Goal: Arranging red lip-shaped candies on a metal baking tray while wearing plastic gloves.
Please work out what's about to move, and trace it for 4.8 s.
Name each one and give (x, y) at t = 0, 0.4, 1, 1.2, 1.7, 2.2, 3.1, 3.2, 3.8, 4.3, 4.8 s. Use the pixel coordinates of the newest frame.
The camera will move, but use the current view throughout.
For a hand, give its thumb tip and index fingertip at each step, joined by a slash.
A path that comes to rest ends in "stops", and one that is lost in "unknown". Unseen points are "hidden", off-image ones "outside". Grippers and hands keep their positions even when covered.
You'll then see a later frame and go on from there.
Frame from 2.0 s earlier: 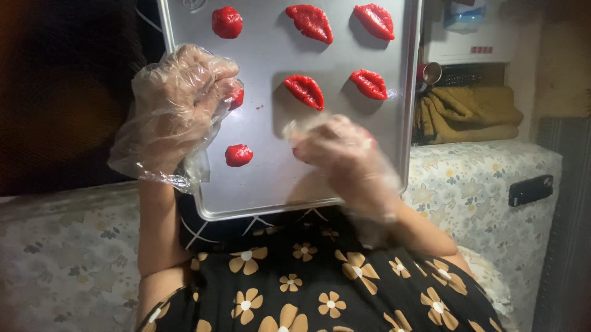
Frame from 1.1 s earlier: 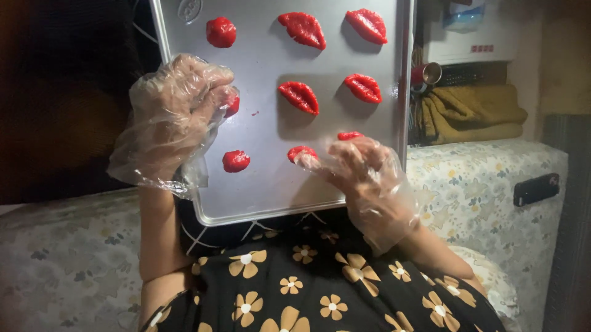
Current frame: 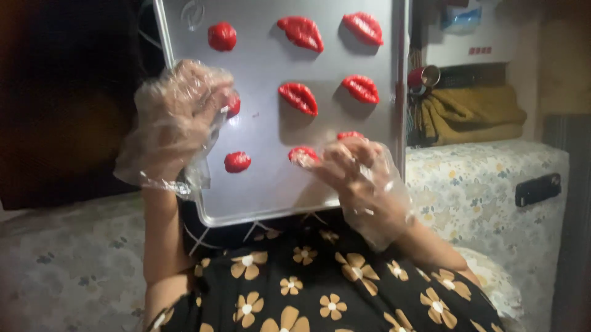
right hand: (345, 186)/(302, 165) (339, 190)/(297, 162) (333, 173)/(299, 161) (339, 175)/(296, 157) (304, 168)/(288, 166) (312, 177)/(295, 159) (315, 175)/(317, 152) (313, 176)/(314, 151) (293, 164)/(294, 152) (325, 178)/(293, 157) (329, 180)/(296, 164)

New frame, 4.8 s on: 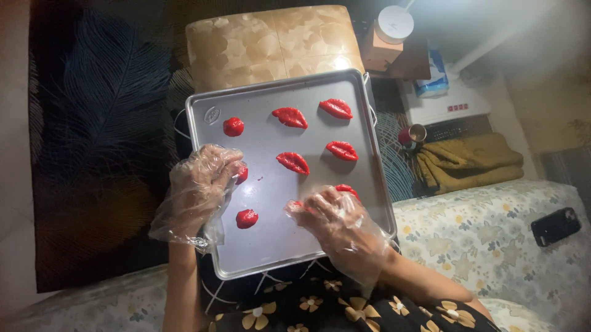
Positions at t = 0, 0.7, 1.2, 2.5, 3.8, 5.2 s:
right hand: (322, 223)/(291, 211) (329, 226)/(314, 225) (305, 221)/(297, 199) (328, 229)/(299, 213) (309, 220)/(285, 208) (306, 218)/(299, 198)

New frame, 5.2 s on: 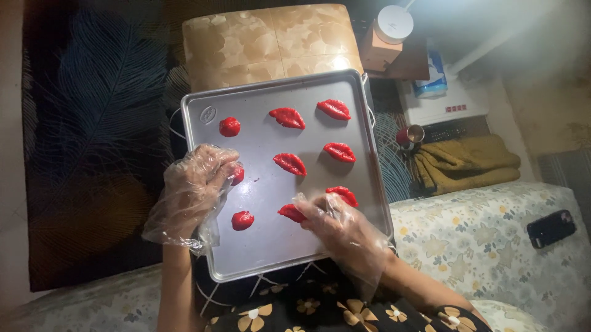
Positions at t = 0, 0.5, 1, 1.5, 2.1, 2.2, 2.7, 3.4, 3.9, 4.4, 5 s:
left hand: (231, 162)/(236, 158) (231, 162)/(236, 159) (231, 163)/(235, 159) (230, 162)/(235, 158) (230, 164)/(235, 160) (230, 164)/(235, 161) (235, 162)/(235, 161) (231, 163)/(235, 159) (233, 159)/(233, 155) (233, 162)/(234, 158) (218, 179)/(214, 180)
right hand: (302, 219)/(296, 200) (300, 219)/(286, 208) (301, 230)/(290, 211) (306, 239)/(295, 215) (290, 227)/(281, 216) (289, 227)/(279, 216) (287, 220)/(279, 215) (302, 237)/(293, 214) (315, 227)/(310, 204) (297, 223)/(280, 218) (310, 218)/(298, 198)

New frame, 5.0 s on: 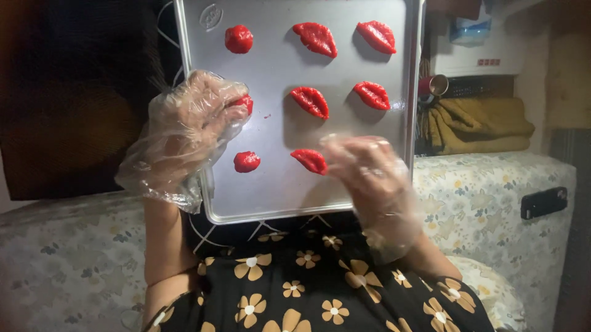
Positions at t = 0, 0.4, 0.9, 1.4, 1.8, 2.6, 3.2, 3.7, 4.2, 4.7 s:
left hand: (223, 107)/(219, 108) (247, 108)/(244, 99) (248, 111)/(249, 95) (251, 114)/(248, 100) stops
right hand: (332, 170)/(325, 146) (345, 168)/(308, 157) (339, 179)/(310, 169) (335, 181)/(314, 176) (335, 179)/(322, 177) (331, 181)/(319, 176) (337, 180)/(326, 177) (339, 175)/(324, 166) stops

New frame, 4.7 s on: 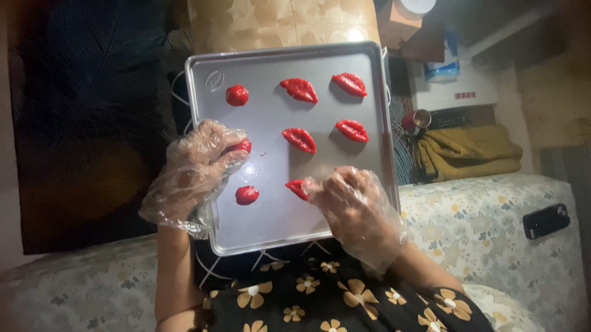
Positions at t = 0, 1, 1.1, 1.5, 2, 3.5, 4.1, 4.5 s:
left hand: (248, 155)/(244, 143) (247, 156)/(241, 145) (245, 155)/(239, 145) (244, 153)/(240, 143) (244, 154)/(240, 144) (227, 152)/(238, 130) (231, 158)/(234, 143) (224, 147)/(231, 137)
right hand: (322, 196)/(311, 193) (309, 178)/(290, 182) (330, 172)/(301, 170) (351, 205)/(305, 188) (354, 200)/(314, 185) (349, 125)/(314, 107) (250, 117)/(227, 100) (234, 102)/(223, 92)

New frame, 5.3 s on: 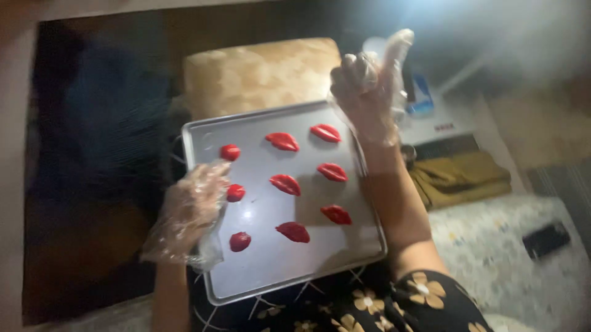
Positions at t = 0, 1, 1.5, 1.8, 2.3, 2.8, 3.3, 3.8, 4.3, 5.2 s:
left hand: (220, 180)/(228, 165) (228, 187)/(231, 171) (228, 187)/(231, 172) (228, 187)/(231, 170) (228, 186)/(231, 179) (229, 186)/(231, 169) (227, 188)/(235, 171) (223, 183)/(230, 170) (230, 185)/(233, 170) (209, 187)/(221, 176)
right hand: (410, 36)/(375, 85) (364, 61)/(335, 55) (401, 54)/(349, 30) (401, 54)/(350, 31) (399, 56)/(347, 32) (397, 53)/(342, 41) (402, 46)/(371, 88) (395, 43)/(374, 88) (396, 52)/(341, 37) (252, 149)/(237, 135)

